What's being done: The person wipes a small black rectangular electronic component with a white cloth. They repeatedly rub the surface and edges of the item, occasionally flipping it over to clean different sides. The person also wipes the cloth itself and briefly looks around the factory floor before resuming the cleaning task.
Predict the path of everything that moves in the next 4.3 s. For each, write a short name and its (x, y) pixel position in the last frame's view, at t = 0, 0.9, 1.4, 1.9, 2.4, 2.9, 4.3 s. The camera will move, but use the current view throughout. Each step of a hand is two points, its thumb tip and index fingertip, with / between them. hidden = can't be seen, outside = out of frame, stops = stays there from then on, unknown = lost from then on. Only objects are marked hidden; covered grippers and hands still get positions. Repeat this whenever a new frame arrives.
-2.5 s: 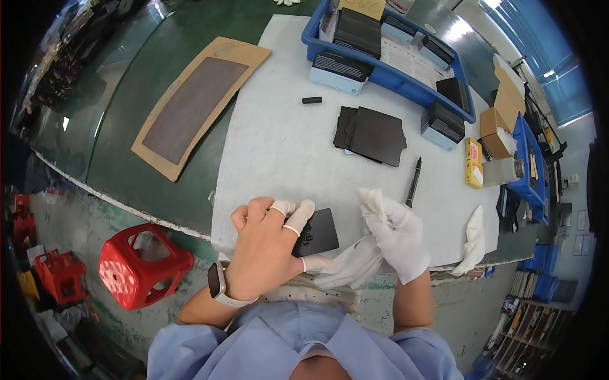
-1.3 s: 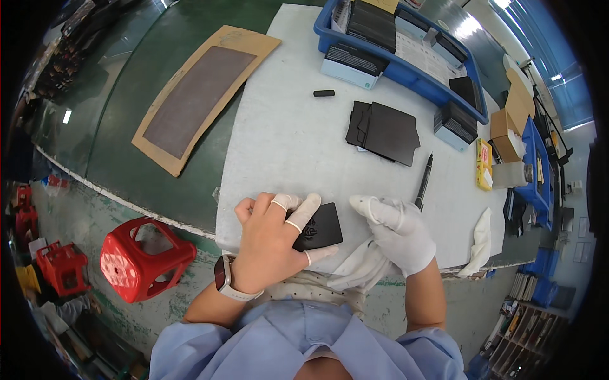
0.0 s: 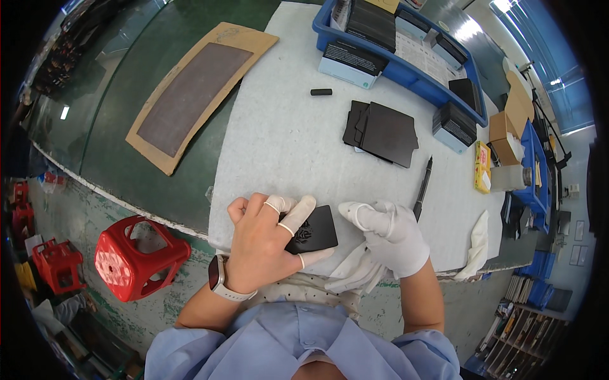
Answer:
stained white wiping cloth: (367, 228) (366, 227) (381, 233) (369, 238) (370, 238) (371, 236) (352, 211)
left hand: (321, 248)/(310, 201) (320, 250)/(311, 203) (319, 250)/(320, 194) stops
right hand: (356, 227)/(336, 212) (358, 224)/(341, 214) (376, 215)/(362, 207) (362, 220)/(353, 208) (364, 222)/(358, 209) (372, 216)/(370, 206) (356, 226)/(340, 214)

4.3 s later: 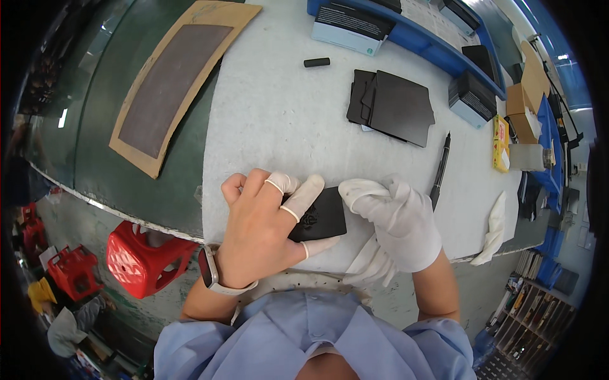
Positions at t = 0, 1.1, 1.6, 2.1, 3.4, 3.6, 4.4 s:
right hand: (367, 213)/(348, 200) (366, 215)/(348, 206) (364, 214)/(347, 203) (366, 220)/(349, 209) (360, 217)/(352, 208) stops

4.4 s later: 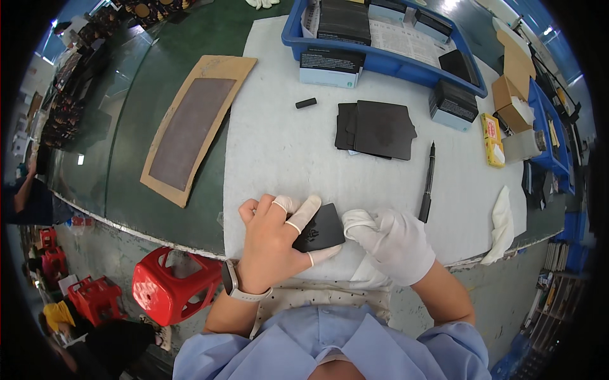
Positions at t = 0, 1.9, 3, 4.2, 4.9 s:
stained white wiping cloth: (359, 223) (360, 221) (357, 233) (359, 240) (396, 238)
right hand: (358, 234)/(353, 224) (358, 234)/(354, 222) (358, 242)/(356, 232) (361, 250)/(356, 241) (379, 247)/(372, 227)

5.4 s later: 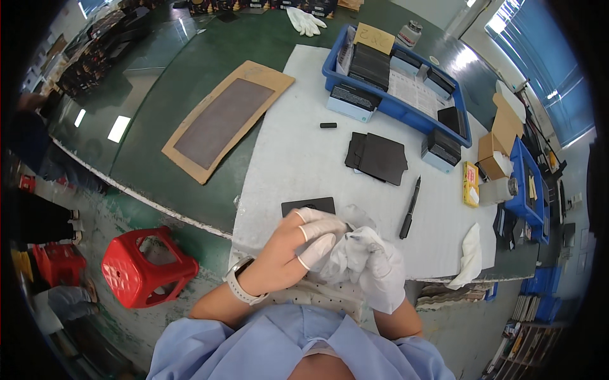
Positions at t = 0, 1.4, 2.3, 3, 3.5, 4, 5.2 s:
small black rectangular plate with logo: (308, 204) (308, 204) (316, 247) stops
stained white wiping cloth: (346, 253) (381, 260) (354, 246) (347, 250) (350, 270) (349, 268) (363, 271)
left hand: (327, 245)/(339, 229) (321, 265)/(318, 194) (317, 266)/(325, 217) (317, 266)/(322, 229) stops
right hand: (375, 249)/(343, 237) (382, 239)/(379, 211) (361, 255)/(352, 242) (354, 255)/(341, 240) (355, 276)/(346, 266) (353, 275)/(345, 267) (359, 280)/(349, 264)

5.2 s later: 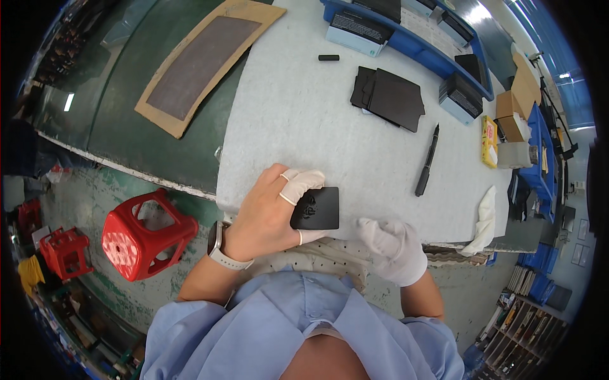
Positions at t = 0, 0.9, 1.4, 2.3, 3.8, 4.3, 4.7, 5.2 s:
small black rectangular plate with logo: (315, 209) (296, 173) (296, 173) (296, 173) (296, 173) (296, 173) (295, 193) (317, 195)
stained white wiping cloth: (371, 234) (346, 240) (348, 230) (338, 235) (372, 232) (396, 214) (394, 213) (394, 200)
left hand: (321, 226)/(322, 179) (314, 225)/(327, 223) (318, 223)/(323, 212) (311, 212)/(309, 199) (364, 261)/(369, 245) (269, 205)/(305, 128) (289, 223)/(312, 146) (330, 229)/(322, 152)
right hand: (366, 243)/(355, 225) (405, 219)/(367, 214) (396, 203)/(369, 208) (371, 219)/(341, 218) (351, 250)/(367, 215) (393, 198)/(400, 166) (394, 192)/(388, 165) (382, 204)/(378, 168)

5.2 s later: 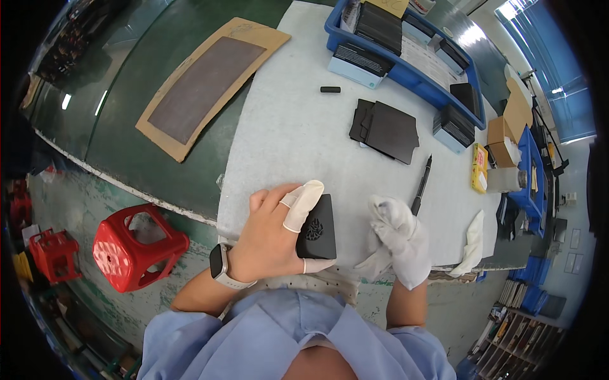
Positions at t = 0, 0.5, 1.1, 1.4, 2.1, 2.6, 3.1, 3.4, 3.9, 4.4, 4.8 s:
stained white wiping cloth: (387, 228) (359, 210) (358, 205) (354, 204) (351, 208) stops
left hand: (326, 255)/(322, 185) (324, 254)/(312, 219) (325, 252)/(316, 219) (327, 252)/(317, 217) (328, 252)/(317, 215) (328, 251)/(317, 215) (326, 251)/(316, 216) (326, 251)/(316, 217) (327, 252)/(317, 216) stops
right hand: (375, 232)/(373, 198) (362, 218)/(344, 192) (362, 217)/(347, 195) (360, 218)/(346, 194) (357, 222)/(350, 205) (359, 225)/(350, 207) (357, 226)/(353, 212) stops

